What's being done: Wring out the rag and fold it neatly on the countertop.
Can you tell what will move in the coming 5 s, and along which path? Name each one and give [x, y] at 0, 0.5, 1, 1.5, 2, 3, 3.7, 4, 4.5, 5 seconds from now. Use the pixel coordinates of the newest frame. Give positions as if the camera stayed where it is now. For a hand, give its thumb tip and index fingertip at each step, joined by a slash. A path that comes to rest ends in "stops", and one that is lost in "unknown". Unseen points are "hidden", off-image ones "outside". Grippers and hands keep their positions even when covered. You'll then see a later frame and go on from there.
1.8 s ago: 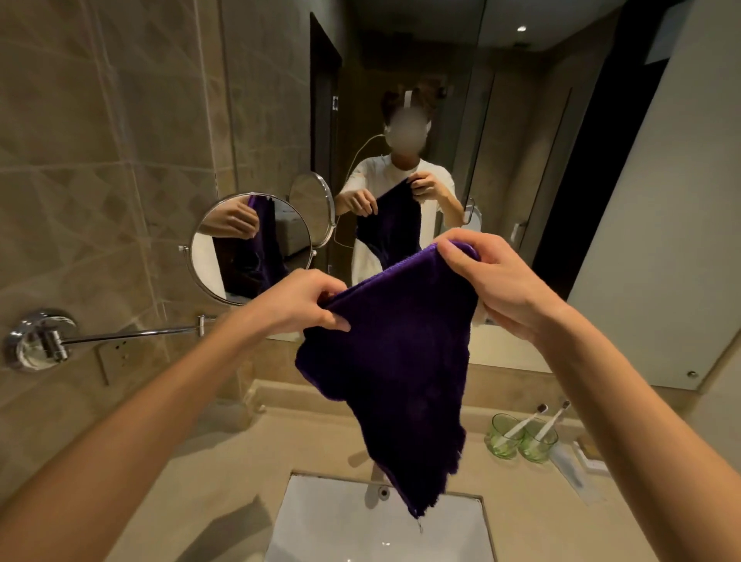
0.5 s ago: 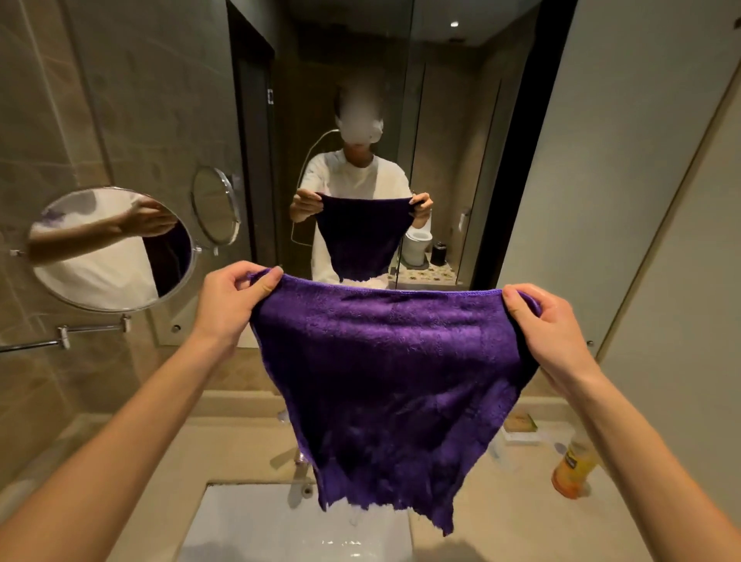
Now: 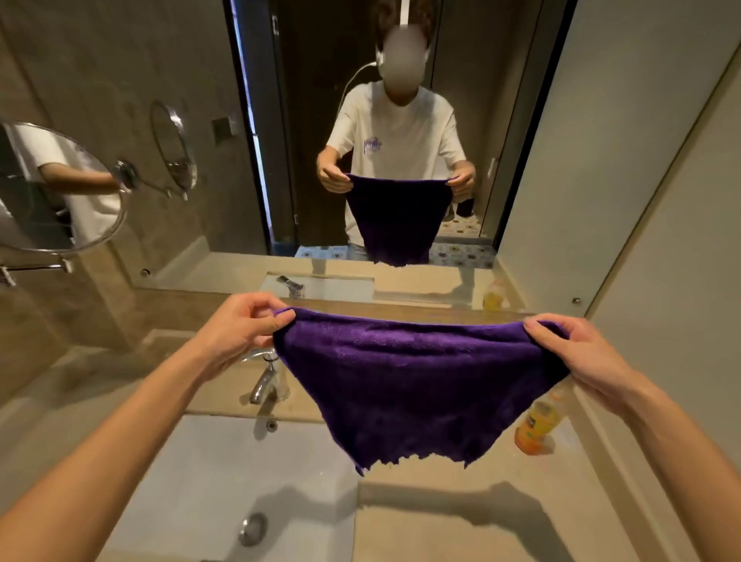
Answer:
purple rag: [415, 382] [447, 397] [443, 486] [440, 540] [439, 547] [437, 546] [438, 541] stops
left hand: [293, 317]/[294, 321] [348, 342]/[350, 345] [338, 524]/[344, 519] outside outside [399, 450]/[381, 453] [377, 442]/[372, 438] [365, 432]/[366, 431] [394, 483]/[393, 458] [374, 427]/[376, 425]
right hand: [523, 319]/[512, 338] [555, 354]/[542, 368] [553, 523]/[549, 531] outside outside [459, 471]/[479, 466] [499, 468]/[497, 460] [516, 460]/[519, 448] [477, 495]/[481, 473] [493, 453]/[491, 449]

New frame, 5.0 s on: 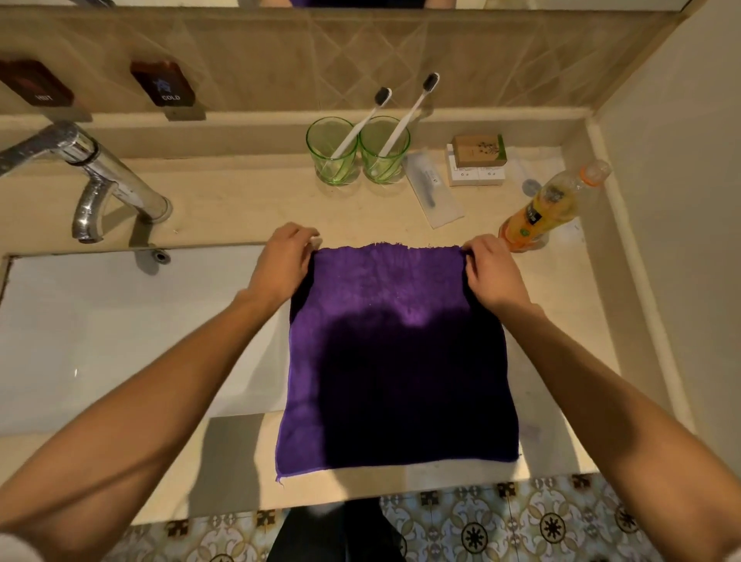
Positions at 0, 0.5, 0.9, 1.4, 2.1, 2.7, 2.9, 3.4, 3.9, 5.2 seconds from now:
purple rag: [396, 357] [397, 353] [395, 355] [398, 413] [399, 412] [382, 413] [375, 411] [372, 416] [359, 415] [427, 391]
left hand: [307, 245]/[310, 242] [293, 244]/[289, 245] [275, 241]/[276, 239] [265, 399]/[272, 394] [278, 485]/[286, 468] [289, 447]/[275, 456] [289, 451]/[276, 455] [287, 442]/[267, 436] [253, 453]/[239, 466] [494, 445]/[480, 434]
right hand: [471, 259]/[469, 253] [475, 251]/[480, 247] [505, 247]/[499, 243] [540, 378]/[513, 376] [516, 469]/[506, 460] [366, 359]/[359, 361] [294, 346]/[294, 329] [301, 343]/[297, 341] [269, 333]/[260, 338] [491, 338]/[475, 344]

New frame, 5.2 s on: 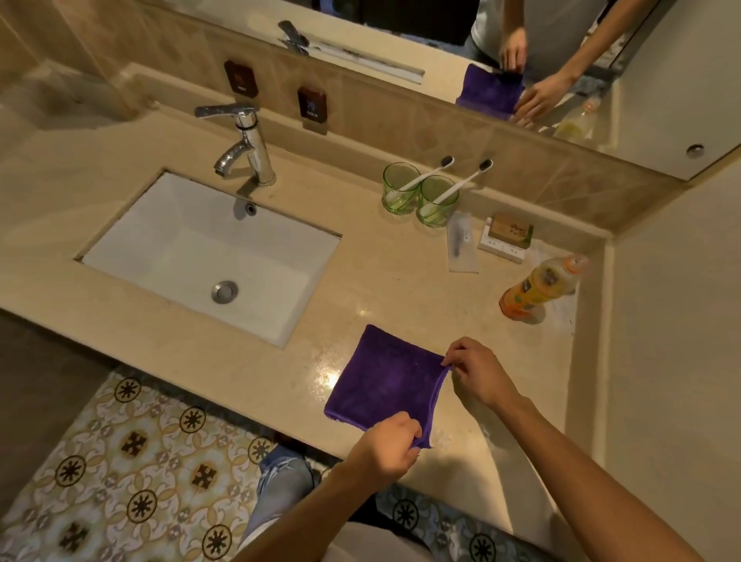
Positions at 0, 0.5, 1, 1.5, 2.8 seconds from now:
purple rag: [388, 384] [395, 389] [386, 382] [353, 349] [380, 236]
left hand: [420, 444]/[414, 436] [382, 375]/[383, 361] [374, 377]/[376, 353] [339, 344]/[341, 322] [371, 230]/[373, 212]
right hand: [457, 369]/[443, 368] [413, 367]/[413, 348] [391, 384]/[404, 360] [355, 349]/[368, 323] [385, 232]/[394, 215]

